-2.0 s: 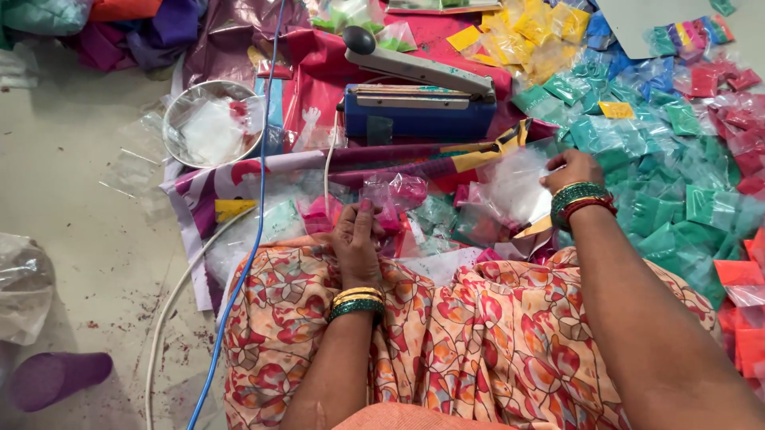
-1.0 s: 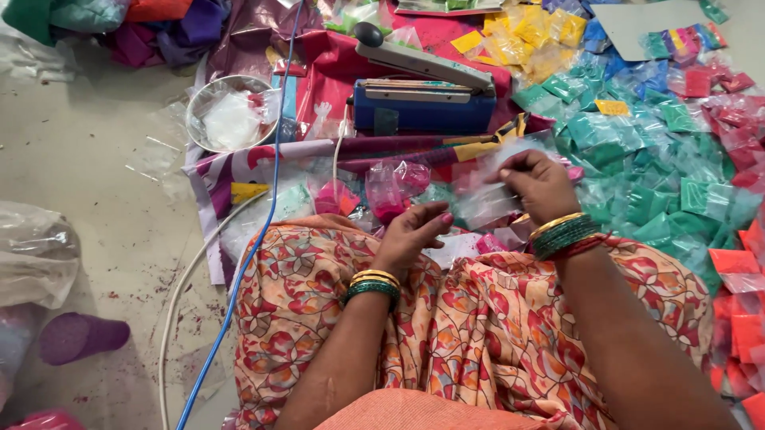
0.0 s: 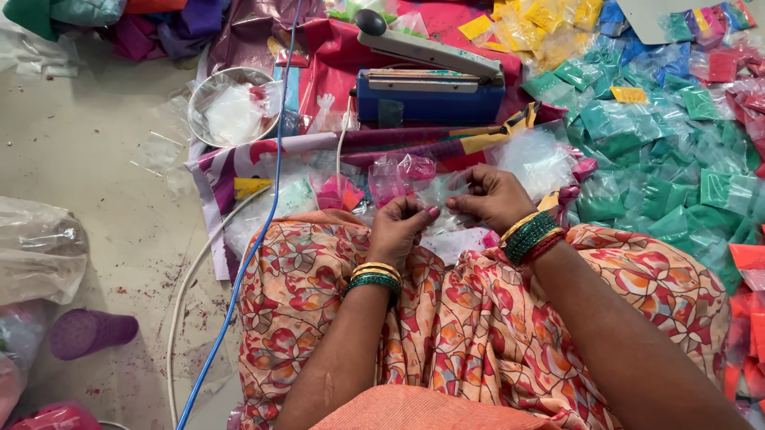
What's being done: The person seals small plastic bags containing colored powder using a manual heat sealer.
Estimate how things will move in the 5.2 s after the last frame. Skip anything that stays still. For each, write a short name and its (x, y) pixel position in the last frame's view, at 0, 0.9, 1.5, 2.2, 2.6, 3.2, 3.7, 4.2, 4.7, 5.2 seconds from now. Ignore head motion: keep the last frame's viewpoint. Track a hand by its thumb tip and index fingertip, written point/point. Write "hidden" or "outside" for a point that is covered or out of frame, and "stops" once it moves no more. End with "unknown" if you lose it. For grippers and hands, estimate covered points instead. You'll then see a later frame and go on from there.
small clear plastic bag: (443, 201) (523, 158) (491, 162) (526, 167) (438, 194) (432, 206) (419, 215) (423, 217) (428, 219) (426, 228)
left hand: (434, 210)/(425, 211) (422, 201)/(409, 206) (426, 203)/(411, 207) (429, 208)/(422, 200) (436, 211)/(439, 201) (427, 210)/(428, 200) (433, 225)/(431, 223) (416, 223)/(413, 220) (430, 217)/(428, 212) (445, 249)/(448, 204)
right hand: (454, 201)/(451, 188) (531, 139)/(539, 154) (502, 157)/(496, 151) (535, 159)/(545, 161) (440, 187)/(463, 192) (441, 206)/(428, 200) (437, 223)/(412, 218) (438, 260)/(430, 253) (448, 240)/(424, 240) (454, 260)/(434, 251)

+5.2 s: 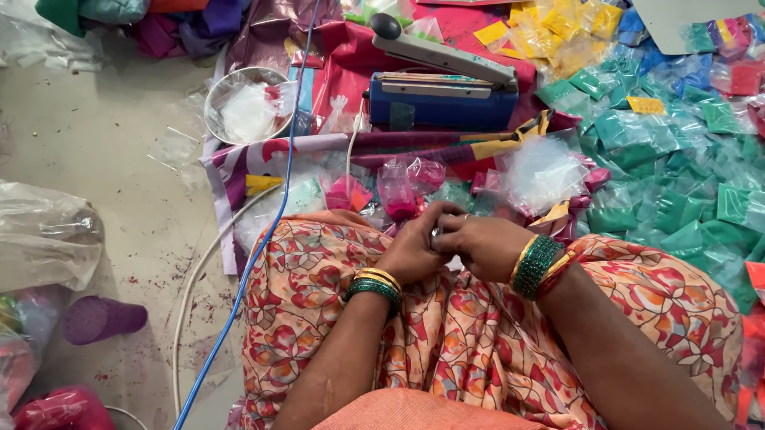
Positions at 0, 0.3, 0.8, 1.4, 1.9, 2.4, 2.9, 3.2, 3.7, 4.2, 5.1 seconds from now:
small clear plastic bag: (435, 232) (435, 208) (431, 218) (328, 186) (373, 190) (388, 192) (415, 206) (423, 213) (425, 217) (425, 223) (426, 227)
clear bag of pink powder: (397, 190) (397, 190) (397, 190) (397, 190) (407, 202) (452, 151) (469, 151) (472, 172) (473, 187) (453, 194) (429, 203)
left hand: (453, 254)/(458, 209) (453, 233)/(449, 210) (456, 235)/(448, 209) (350, 182)/(327, 169) (397, 193)/(371, 169) (410, 203)/(391, 176) (443, 223)/(430, 190) (449, 234)/(443, 201) (451, 240)/(449, 206) (450, 247)/(452, 204) (454, 254)/(459, 216)
right hand: (463, 265)/(442, 256) (458, 246)/(432, 231) (460, 235)/(440, 213) (442, 217)/(442, 204) (417, 222)/(430, 208) (475, 164)/(473, 152) (506, 172)/(503, 143) (507, 170)/(502, 156) (510, 166)/(513, 144) (503, 159)/(495, 139) (481, 170)/(472, 145)

